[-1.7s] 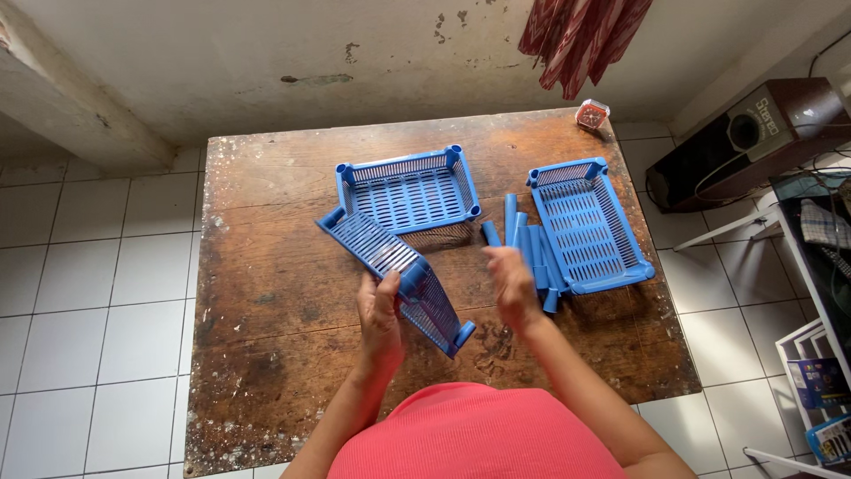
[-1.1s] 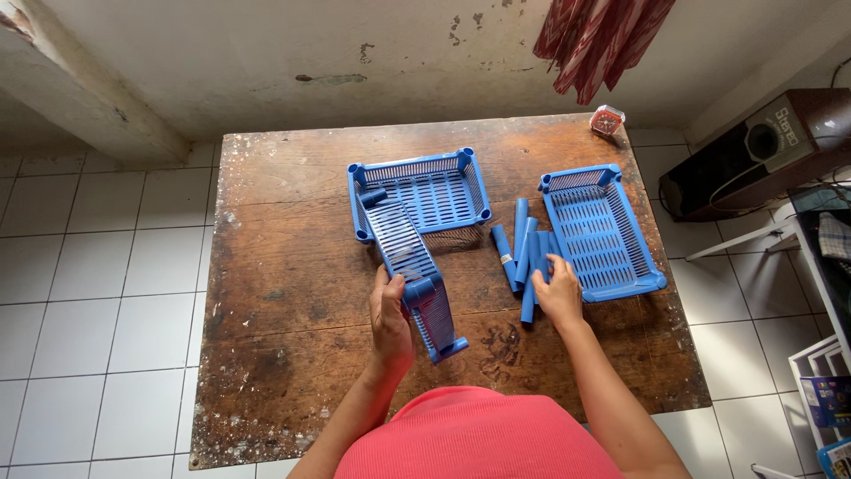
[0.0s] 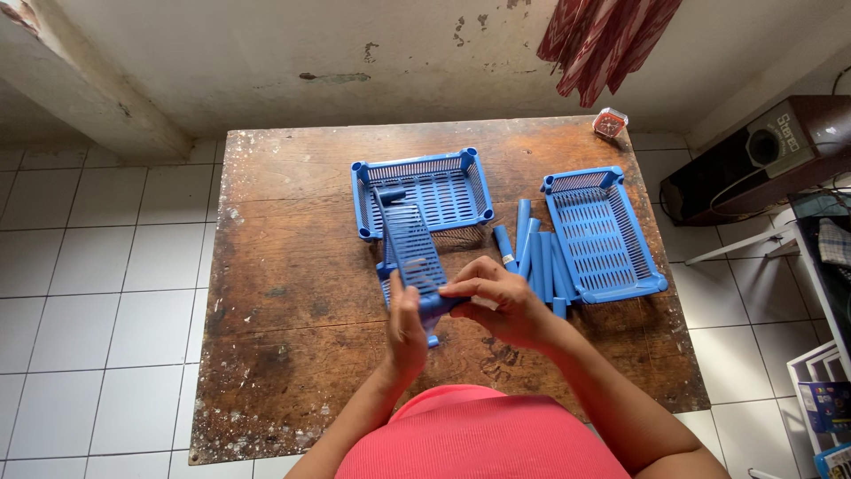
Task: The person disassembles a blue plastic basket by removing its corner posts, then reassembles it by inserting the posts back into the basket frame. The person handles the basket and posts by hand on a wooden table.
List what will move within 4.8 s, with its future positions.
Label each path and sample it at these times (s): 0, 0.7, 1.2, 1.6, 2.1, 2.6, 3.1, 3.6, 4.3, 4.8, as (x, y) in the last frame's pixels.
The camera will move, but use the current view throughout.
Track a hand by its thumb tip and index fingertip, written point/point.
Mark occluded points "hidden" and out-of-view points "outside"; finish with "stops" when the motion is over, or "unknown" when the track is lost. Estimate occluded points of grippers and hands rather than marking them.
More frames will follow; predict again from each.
blue plastic basket with short legs: (410, 259) (437, 238) (429, 244) (426, 240) (414, 227) (412, 228) (410, 225) (413, 231) (447, 242) (415, 289)
short blue plastic leg: (560, 307) (560, 307) (559, 301) (553, 304) (474, 284) (472, 273) (469, 287) (469, 281) (450, 286) (500, 236)
left hand: (416, 291)/(428, 271) (417, 267)/(436, 264) (416, 277)/(427, 266) (417, 279)/(428, 266) (421, 280)/(429, 266) (418, 283)/(427, 270) (418, 284)/(425, 270) (418, 286)/(423, 272) (414, 289)/(428, 276) (434, 290)/(428, 250)
right hand: (455, 317)/(440, 294) (448, 296)/(437, 274) (552, 307)/(569, 299) (552, 313)/(563, 300) (489, 293)/(479, 272) (483, 282)/(482, 257) (470, 295)/(461, 276) (474, 292)/(469, 270) (442, 308)/(454, 256) (493, 280)/(503, 244)

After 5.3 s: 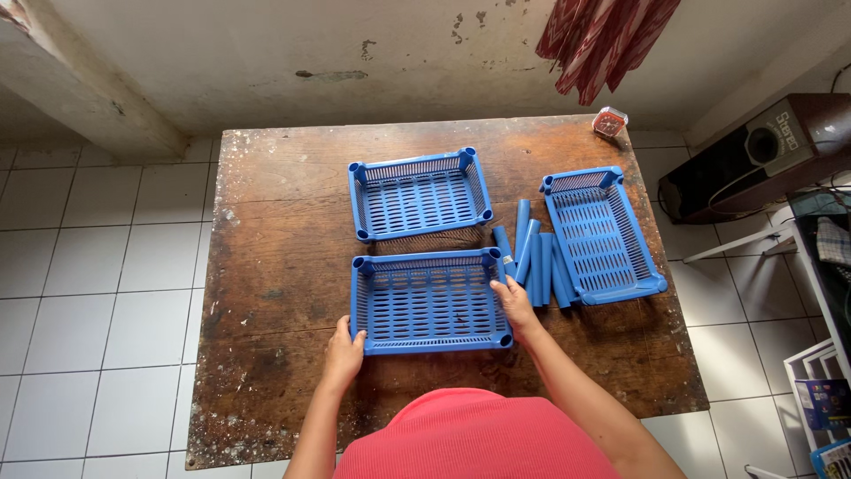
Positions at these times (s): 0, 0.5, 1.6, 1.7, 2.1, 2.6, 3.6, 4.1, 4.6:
blue plastic basket with short legs: (431, 301) (426, 289) (428, 287) (428, 287) (434, 280) stops
blue plastic tube post: hidden (545, 247) (495, 223) stops
blue plastic tube post: (527, 250) (527, 250) (527, 250) (527, 250) (519, 239) (546, 263) (527, 292) stops
left hand: (363, 328)/(348, 314) (359, 320)/(353, 315) (364, 326)/(342, 299) (366, 325)/(343, 298) (375, 311)/(351, 287) (380, 319)/(354, 300) stops
right hand: (493, 282)/(486, 276) (525, 276)/(542, 255) (487, 235)/(493, 229) (487, 238)/(492, 230) (509, 263)/(529, 249) (528, 276)/(527, 267) (501, 300)/(515, 300) stops

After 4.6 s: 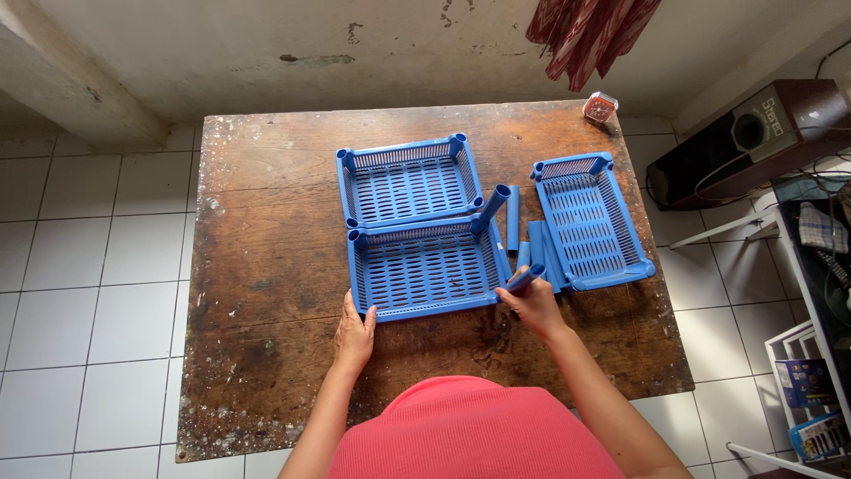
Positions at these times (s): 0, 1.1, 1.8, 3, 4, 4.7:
blue plastic tube post: (536, 242) (532, 247) (428, 206) (352, 226) stops
blue plastic tube post: (523, 257) (523, 257) (523, 257) (523, 257) (518, 267) (376, 290)
left hand: (373, 307)/(347, 288) (379, 313)/(349, 293) (378, 316)/(352, 295) (377, 319)/(351, 297) (378, 319)/(351, 296) (367, 328)/(359, 309)
right hand: (497, 290)/(512, 291) (527, 272)/(544, 253) (416, 226)/(419, 215) (357, 238)/(352, 235) (508, 275)/(528, 257) (365, 302)/(367, 291)

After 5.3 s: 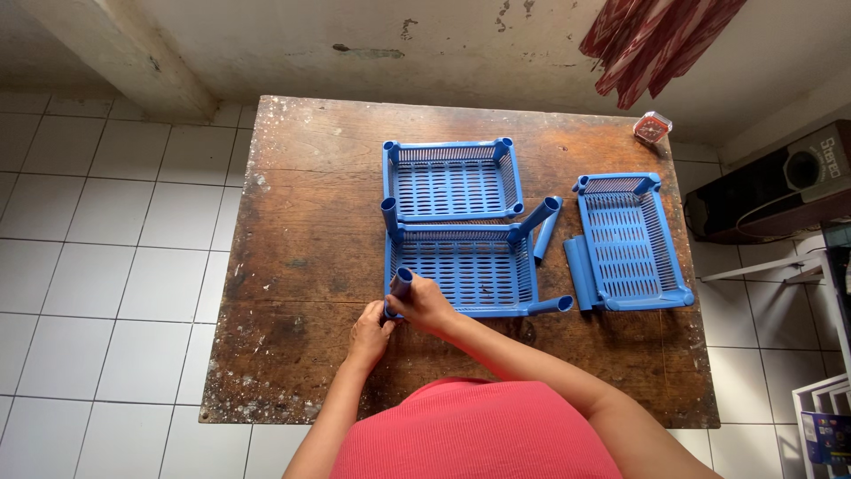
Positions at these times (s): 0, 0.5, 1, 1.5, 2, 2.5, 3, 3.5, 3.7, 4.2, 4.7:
blue plastic basket: (452, 181) (452, 181) (452, 181) (458, 180) (527, 103) (491, 233) (479, 255) (483, 261) stops
blue plastic tube post: (398, 291) (390, 308) (391, 312) (391, 312) (391, 312) hidden hidden hidden hidden hidden hidden
left hand: (394, 323)/(388, 304) (393, 320)/(389, 308) (373, 312)/(371, 294) (373, 299)/(369, 281) (363, 272)/(361, 259) (367, 234)/(393, 232) (378, 243)/(391, 238) (383, 249)/(393, 243) (384, 250)/(395, 244) (388, 252)/(398, 246) (389, 250)/(393, 253)
right hand: (387, 300)/(394, 289) (383, 313)/(391, 301) (580, 144)/(577, 138) (511, 188)/(518, 190) (593, 144)/(598, 147) (595, 250)/(598, 251) (573, 270)/(578, 273) (576, 278)/(581, 281) (575, 274)/(580, 277) (577, 266)/(581, 271) (577, 278)/(585, 280)

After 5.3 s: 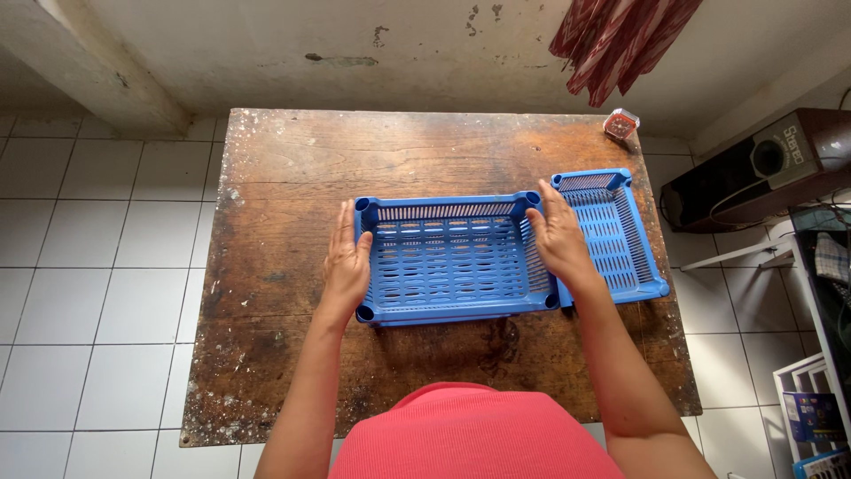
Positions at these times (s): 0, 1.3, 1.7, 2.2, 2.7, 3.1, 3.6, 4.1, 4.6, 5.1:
blue plastic tube post: (556, 272) (556, 272) (556, 272) (556, 272) (556, 272) (556, 272) (557, 257) (569, 152) (546, 167) (540, 170)
blue plastic tube post: (563, 268) (563, 268) (563, 268) (563, 268) (563, 268) (563, 268) (563, 268) (563, 268) (563, 268) (559, 247)
left hand: (367, 231)/(350, 202) (364, 225)/(354, 194) (370, 258)/(345, 241) (366, 270)/(359, 256) (365, 250)/(362, 245) stops
right hand: (527, 210)/(542, 180) (526, 213)/(529, 192) (529, 247)/(557, 228) (535, 261)/(541, 262) (531, 233)/(526, 242) (572, 262)/(576, 260) (538, 287)/(553, 283) (536, 168)/(545, 169) (516, 182)/(531, 179) (549, 260)/(556, 252)

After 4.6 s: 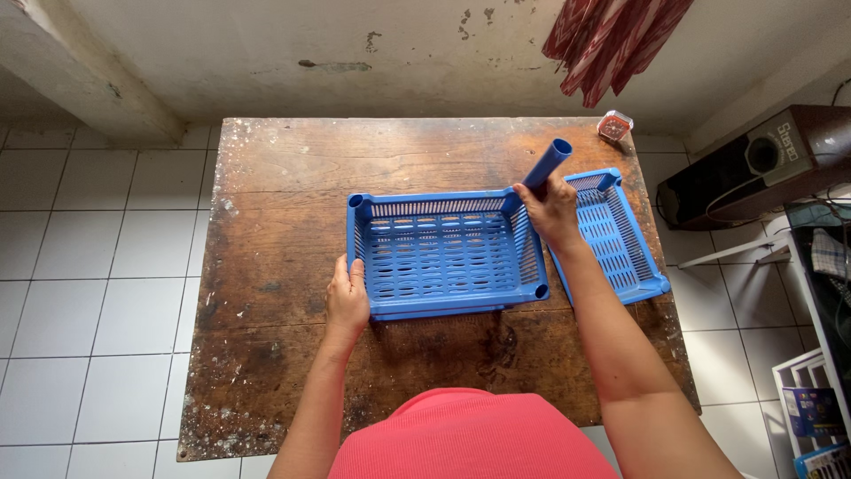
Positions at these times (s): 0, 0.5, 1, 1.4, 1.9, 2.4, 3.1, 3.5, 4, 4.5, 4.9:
blue plastic tube post: (560, 275) (557, 249) (580, 244) (607, 237) (576, 276) (566, 281) (566, 281) (566, 281) (569, 277) stops
blue plastic tube post: hidden hidden hidden hidden hidden hidden hidden (549, 278) (566, 260) (492, 257) (380, 267)
left hand: (354, 259)/(357, 258) (357, 259)/(358, 256) (356, 259)/(357, 256) (354, 259)/(356, 256) (356, 258)/(358, 255) (356, 260)/(357, 257) (355, 258)/(357, 255) (355, 259)/(357, 256) (354, 256)/(359, 252) (354, 259)/(365, 254) (339, 268)/(362, 255)
right hand: (512, 186)/(527, 182) (547, 262)/(554, 254) (542, 282)/(558, 276) (611, 235)/(612, 226) (563, 279)/(570, 268) (614, 246)/(597, 235) (528, 297)/(526, 288) (533, 296)/(545, 274) (551, 268)/(553, 266) (475, 285)/(470, 270) (358, 282)/(369, 264)

